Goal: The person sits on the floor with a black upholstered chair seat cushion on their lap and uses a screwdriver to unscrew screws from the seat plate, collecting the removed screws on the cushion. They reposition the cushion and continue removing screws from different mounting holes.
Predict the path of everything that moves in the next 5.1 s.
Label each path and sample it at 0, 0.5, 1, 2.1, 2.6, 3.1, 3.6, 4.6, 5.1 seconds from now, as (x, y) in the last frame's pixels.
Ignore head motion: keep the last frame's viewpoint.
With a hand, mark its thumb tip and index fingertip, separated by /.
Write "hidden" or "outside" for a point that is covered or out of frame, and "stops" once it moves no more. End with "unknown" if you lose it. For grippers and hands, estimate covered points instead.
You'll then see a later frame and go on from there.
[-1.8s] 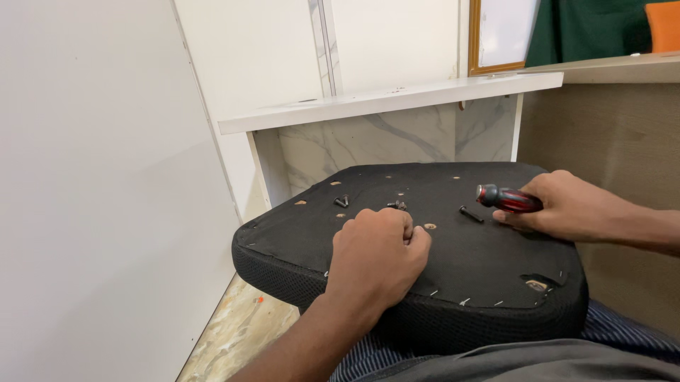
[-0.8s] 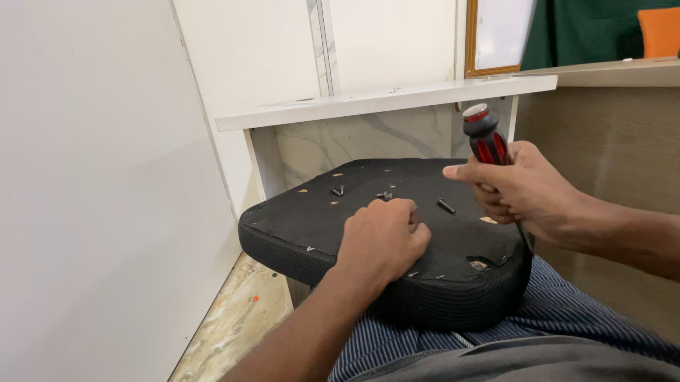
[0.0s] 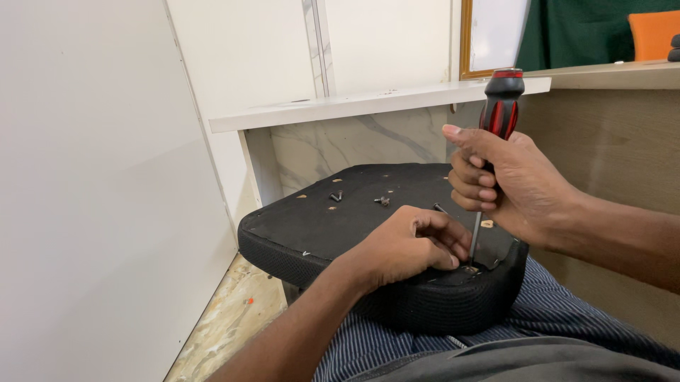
red and black screwdriver: (492, 154) (486, 153) (484, 156) (480, 153) (480, 152) (483, 153) (484, 153) (500, 155) (474, 153)
left hand: (450, 263)/(470, 248) (473, 253)/(469, 251) (473, 253)/(471, 250) (471, 251)/(468, 249) (472, 248)/(468, 245) (472, 246)/(467, 249) (475, 248)/(471, 247) stops
right hand: (452, 134)/(486, 161) (442, 143)/(479, 171) (439, 150)/(477, 175) (442, 133)/(459, 165) (457, 110)/(465, 129) (466, 113)/(468, 128) (465, 114)/(471, 135) (475, 149)/(518, 147) (456, 100)/(446, 138)

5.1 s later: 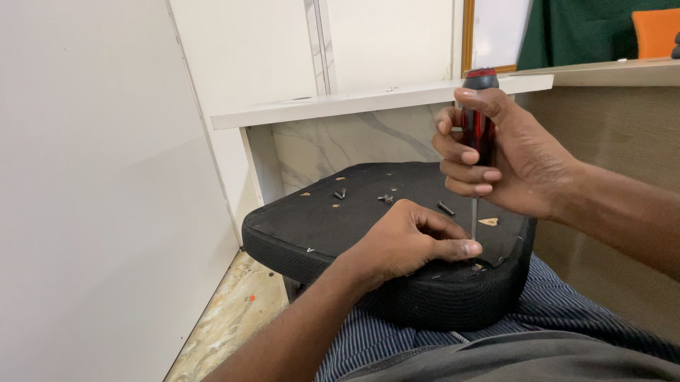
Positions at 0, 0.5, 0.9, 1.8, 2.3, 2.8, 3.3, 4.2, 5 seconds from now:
red and black screwdriver: (478, 151) (507, 149) (507, 148) (487, 149) (495, 149) (477, 156) (512, 158) (495, 152) (489, 153)
left hand: (477, 251)/(469, 250) (475, 254)/(473, 250) (474, 257)/(473, 251) (472, 255)/(472, 245) (474, 256)/(477, 247) (473, 261)/(474, 252) (479, 267)/(477, 254) (474, 270)/(474, 255) (473, 270)/(473, 257)
right hand: (460, 96)/(449, 135) (502, 135)/(473, 135) (489, 152)/(481, 138) (491, 158)/(482, 160) (485, 173)/(481, 158) (473, 177)/(452, 157) (462, 136)/(501, 150) (476, 131)/(466, 148) (471, 173)/(479, 153)

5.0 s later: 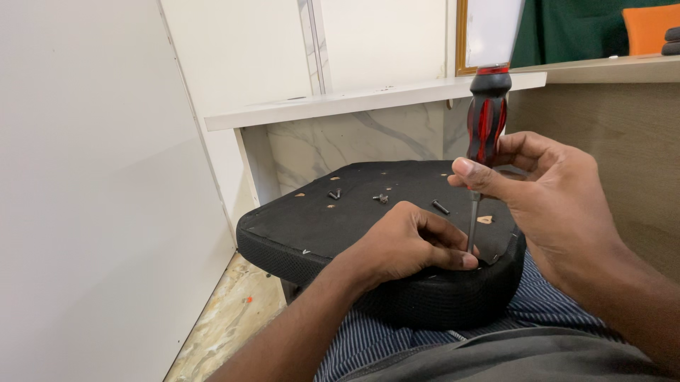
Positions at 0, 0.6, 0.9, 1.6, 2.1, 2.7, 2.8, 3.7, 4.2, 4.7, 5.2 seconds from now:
left hand: (469, 267)/(469, 254) (467, 264)/(467, 255) (469, 264)/(469, 253) (470, 267)/(470, 254) (478, 247)/(467, 252) (475, 235)/(464, 252) (475, 236)/(463, 252) (469, 217)/(465, 249) (474, 222)/(465, 251) (477, 225)/(465, 251) (478, 227)/(463, 253)
right hand: (465, 171)/(473, 151) (484, 155)/(460, 161) (476, 168)/(457, 160) (489, 163)/(469, 159) (488, 163)/(471, 148) (499, 155)/(475, 146) (497, 153)/(475, 148) (483, 153)/(468, 147) (485, 166)/(475, 151) (488, 164)/(477, 148) (488, 162)/(479, 143)

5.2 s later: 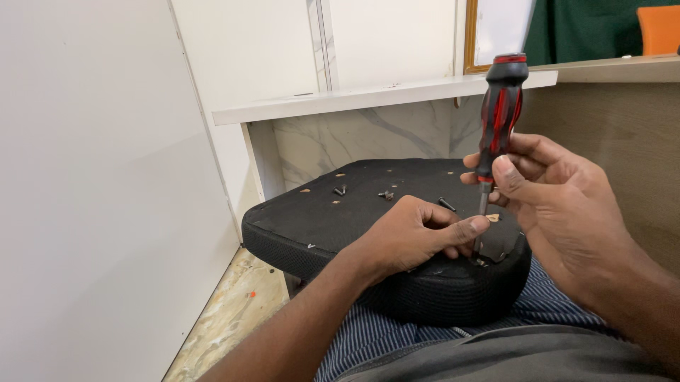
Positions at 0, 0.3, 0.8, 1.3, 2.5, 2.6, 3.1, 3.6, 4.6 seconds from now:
right hand: (497, 161)/(487, 142) (489, 165)/(483, 156) (495, 162)/(480, 150) (496, 166)/(485, 153) (507, 158)/(477, 154) (501, 159)/(479, 161) (508, 153)/(477, 151) (512, 153)/(483, 147) (513, 151)/(485, 151)

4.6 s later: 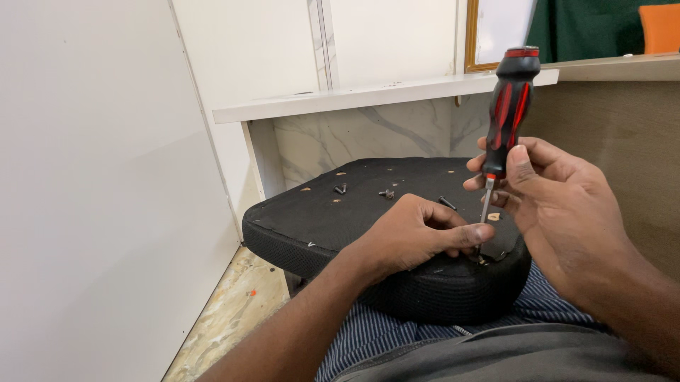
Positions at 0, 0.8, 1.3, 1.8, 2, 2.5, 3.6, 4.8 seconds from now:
right hand: (515, 150)/(487, 150) (500, 154)/(480, 155) (507, 153)/(482, 150) (508, 153)/(480, 147) (497, 160)/(483, 149) (492, 162)/(481, 148) (495, 165)/(489, 148) (499, 162)/(486, 143)

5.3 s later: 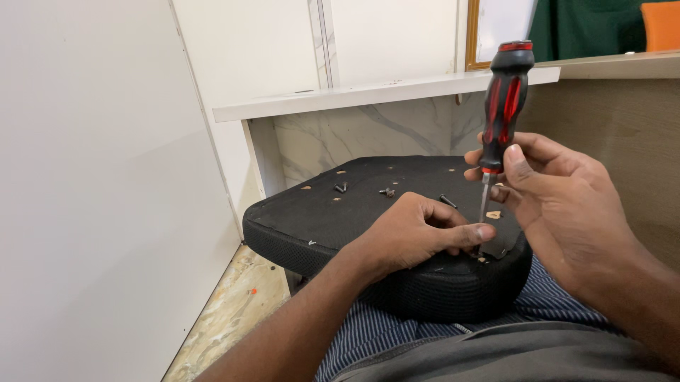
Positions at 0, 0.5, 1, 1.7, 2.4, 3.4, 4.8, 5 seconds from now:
red and black screwdriver: (498, 129) (498, 128) (491, 130) (502, 127) (501, 131) (528, 132) stops
left hand: (490, 237)/(469, 251) (491, 236)/(469, 252) (490, 237)/(469, 249) (489, 239)/(469, 248) (489, 240)/(469, 255) (495, 245)/(487, 245) stops
right hand: (510, 150)/(486, 146) (512, 149)/(483, 143) (505, 152)/(482, 150) (501, 155)/(485, 146) (509, 150)/(481, 147) (528, 156)/(505, 150) (526, 154)/(517, 142) (534, 152)/(517, 145)

